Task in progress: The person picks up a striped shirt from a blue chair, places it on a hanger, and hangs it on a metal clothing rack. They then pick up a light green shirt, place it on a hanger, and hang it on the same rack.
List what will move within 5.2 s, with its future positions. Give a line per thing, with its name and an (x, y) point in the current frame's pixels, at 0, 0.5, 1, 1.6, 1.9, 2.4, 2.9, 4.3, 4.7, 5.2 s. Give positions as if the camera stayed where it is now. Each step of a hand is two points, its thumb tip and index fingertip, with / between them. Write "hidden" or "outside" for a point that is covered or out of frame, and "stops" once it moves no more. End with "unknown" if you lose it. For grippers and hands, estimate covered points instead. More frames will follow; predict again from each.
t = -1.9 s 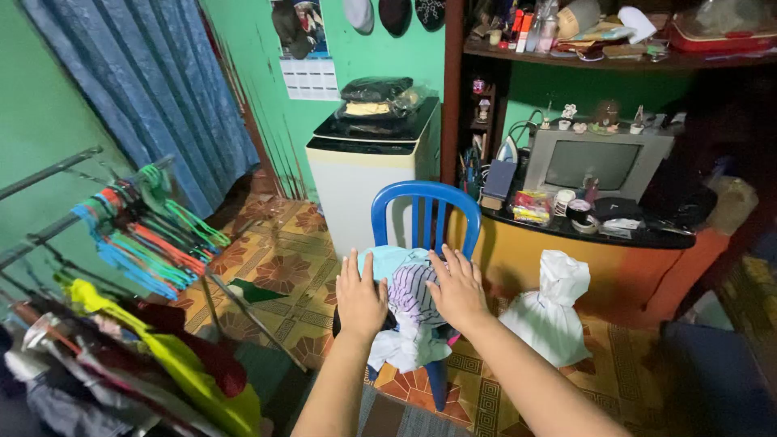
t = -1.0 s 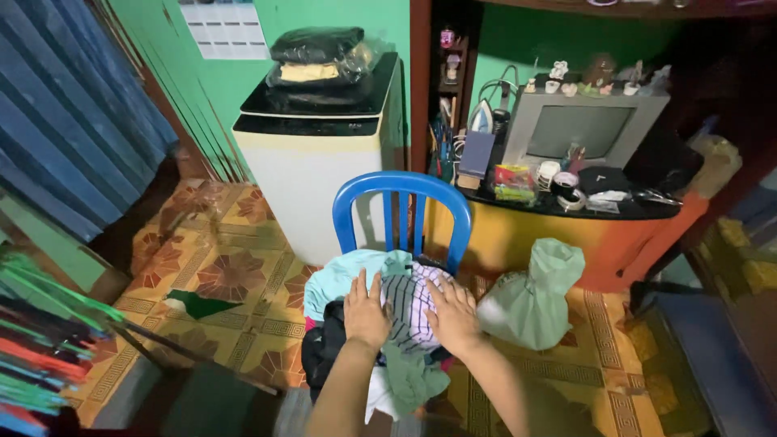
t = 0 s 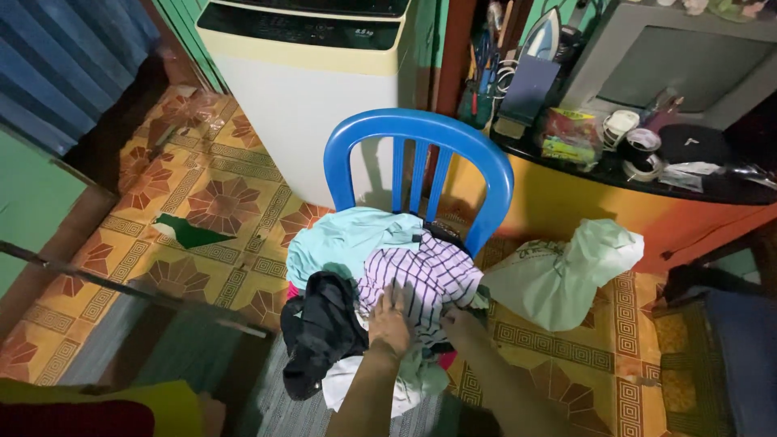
lilac striped shirt: (420, 282) (418, 280) (438, 261) (478, 280) (467, 252) (452, 262) (456, 287) (443, 255) (441, 287) (425, 273)
left hand: (407, 324)/(401, 289) (422, 306)/(414, 278) (424, 232)/(426, 222) (473, 259)/(428, 221) (430, 234)/(430, 235) (421, 169)/(379, 167) (444, 243)/(432, 240) (377, 222)/(383, 211) (443, 252)/(429, 226) (384, 186)/(397, 196)
right hand: (441, 316)/(446, 322) (449, 283)/(441, 282) (451, 263)/(455, 239) (535, 161)/(512, 154) (583, 152)/(589, 121) (486, 246)/(484, 241) (465, 215)/(468, 215) (521, 181)/(516, 174) (526, 176)/(519, 183) (487, 212)/(516, 187)

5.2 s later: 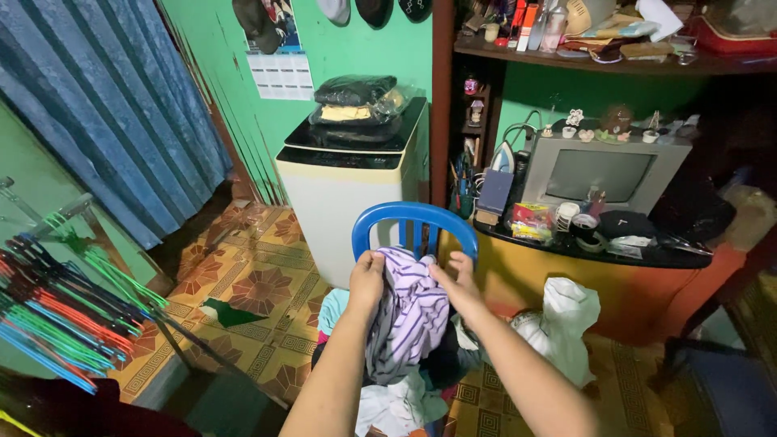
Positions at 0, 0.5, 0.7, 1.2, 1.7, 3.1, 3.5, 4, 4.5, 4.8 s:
lilac striped shirt: (406, 311) (408, 308) (412, 310) (412, 316) (391, 345) (406, 322) (365, 343) (326, 374) (234, 431) outside
left hand: (379, 254)/(387, 261) (351, 256)/(356, 258) (368, 250)/(360, 260) (361, 265)/(371, 263) (372, 263)/(373, 270) (363, 257)/(370, 261) (312, 266)/(311, 271) (276, 311)/(286, 316) (215, 380)/(207, 364) (165, 407)/(191, 396)
right hand: (432, 265)/(454, 255) (441, 267)/(438, 271) (435, 264)/(433, 270) (454, 259)/(448, 263) (404, 316)/(407, 298) (420, 221)/(415, 217) (380, 238)/(374, 235) (307, 273)/(306, 260) (263, 311)/(254, 311) (237, 329)/(236, 326)

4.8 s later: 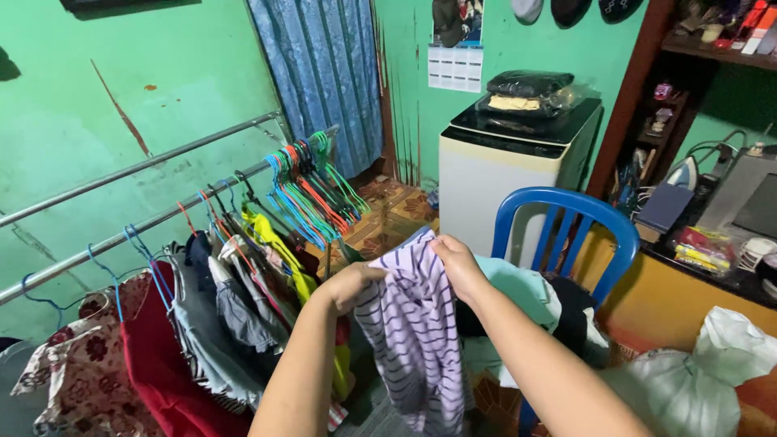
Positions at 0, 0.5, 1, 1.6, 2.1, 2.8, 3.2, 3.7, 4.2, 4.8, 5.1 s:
lilac striped shirt: (410, 328) (394, 345) (390, 355) (379, 341) (379, 349) (387, 329) (402, 335) (433, 342) (459, 329) (458, 345) (462, 341)
left hand: (386, 276)/(397, 279) (376, 259)/(376, 270) (381, 279)/(381, 289) (362, 267)/(374, 278) (356, 255)/(380, 271) (386, 300)/(376, 296) (391, 269)/(390, 274) (429, 320)/(418, 310) (431, 247)/(434, 256) (465, 295)/(434, 273) (441, 305)/(426, 307)
right hand: (433, 243)/(428, 243) (409, 279)/(407, 277) (408, 273)/(412, 270) (415, 265)/(412, 265) (390, 296)/(392, 278) (425, 240)/(419, 237) (409, 269)/(416, 257) (447, 257)/(446, 258) (469, 293)/(461, 279) (472, 282)/(468, 283) (473, 268)/(468, 272)

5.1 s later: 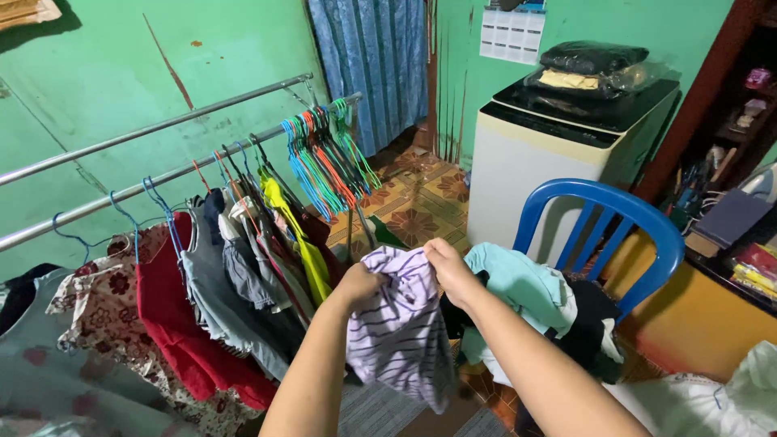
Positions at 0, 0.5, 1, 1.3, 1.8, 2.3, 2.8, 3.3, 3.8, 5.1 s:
lilac striped shirt: (401, 322) (391, 325) (353, 286) (335, 274) (316, 283) (326, 280) (337, 250) (364, 257) (354, 249) (336, 270)
left hand: (389, 283)/(378, 283) (370, 250)/(382, 245) (339, 218)/(346, 239) (333, 181)/(339, 213) (302, 206)/(319, 210) (331, 236)/(338, 229) (315, 222)/(312, 206) (332, 209)/(333, 211) (337, 202)/(333, 205) (320, 235)/(320, 235)
right hand: (422, 249)/(416, 253) (401, 246)/(401, 251) (397, 212)/(393, 213) (368, 222)/(386, 200) (340, 220)/(340, 217) (322, 204)/(324, 205) (379, 189)/(379, 187) (394, 205)/(392, 200) (370, 191)/(369, 190) (324, 213)/(323, 209)

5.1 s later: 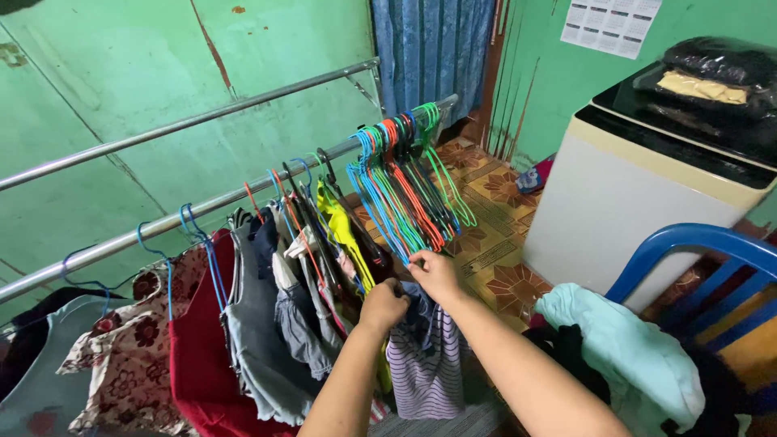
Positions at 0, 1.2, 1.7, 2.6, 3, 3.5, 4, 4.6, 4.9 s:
lilac striped shirt: (425, 352) (415, 356) (416, 351) (474, 391) outside outside outside outside outside
light blue wire hanger: (379, 206) (382, 209) (385, 204) (442, 238) (467, 264) (507, 293) (601, 339) (725, 342) outside
left hand: (405, 300)/(402, 296) (402, 304)/(401, 301) (399, 304)/(400, 301) (454, 263)/(448, 276) (489, 289)/(494, 305) (525, 324)/(522, 344) (587, 351)/(566, 367) (680, 415)/(666, 413) outside/(637, 409)
right hand: (410, 270)/(409, 262) (420, 264)/(424, 260) (417, 258)/(416, 261) (548, 315)/(541, 316) (582, 383)/(589, 368) (619, 390)/(617, 383) (658, 434)/(652, 429) outside outside

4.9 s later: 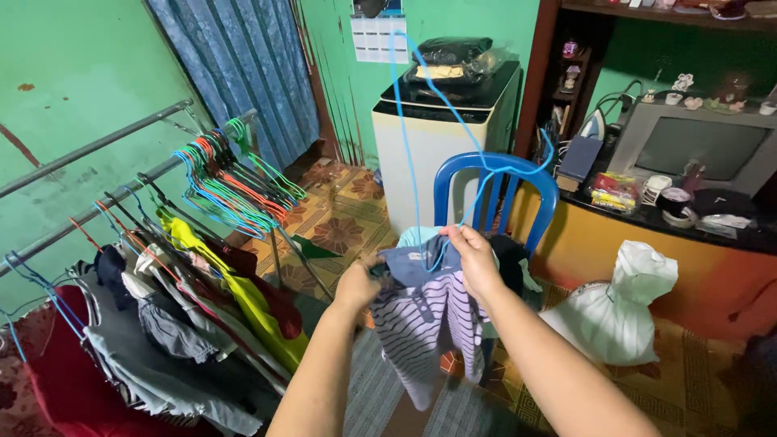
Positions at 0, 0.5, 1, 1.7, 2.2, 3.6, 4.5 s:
lilac striped shirt: (425, 316) (417, 332) (415, 331) (424, 334) (395, 335) (275, 406) outside
light blue wire hanger: (443, 158) (414, 242) (406, 240) (419, 248) (402, 272) (244, 313) outside
left hand: (385, 280)/(385, 265) (391, 273)/(383, 259) (388, 279)/(392, 250) (374, 256)/(372, 245) (325, 263)/(330, 248) (227, 322)/(214, 325) outside
right hand: (448, 228)/(436, 230) (451, 263)/(458, 271) (453, 262)/(461, 273) (441, 263)/(453, 280) (433, 275)/(441, 290) (322, 313)/(314, 301) outside

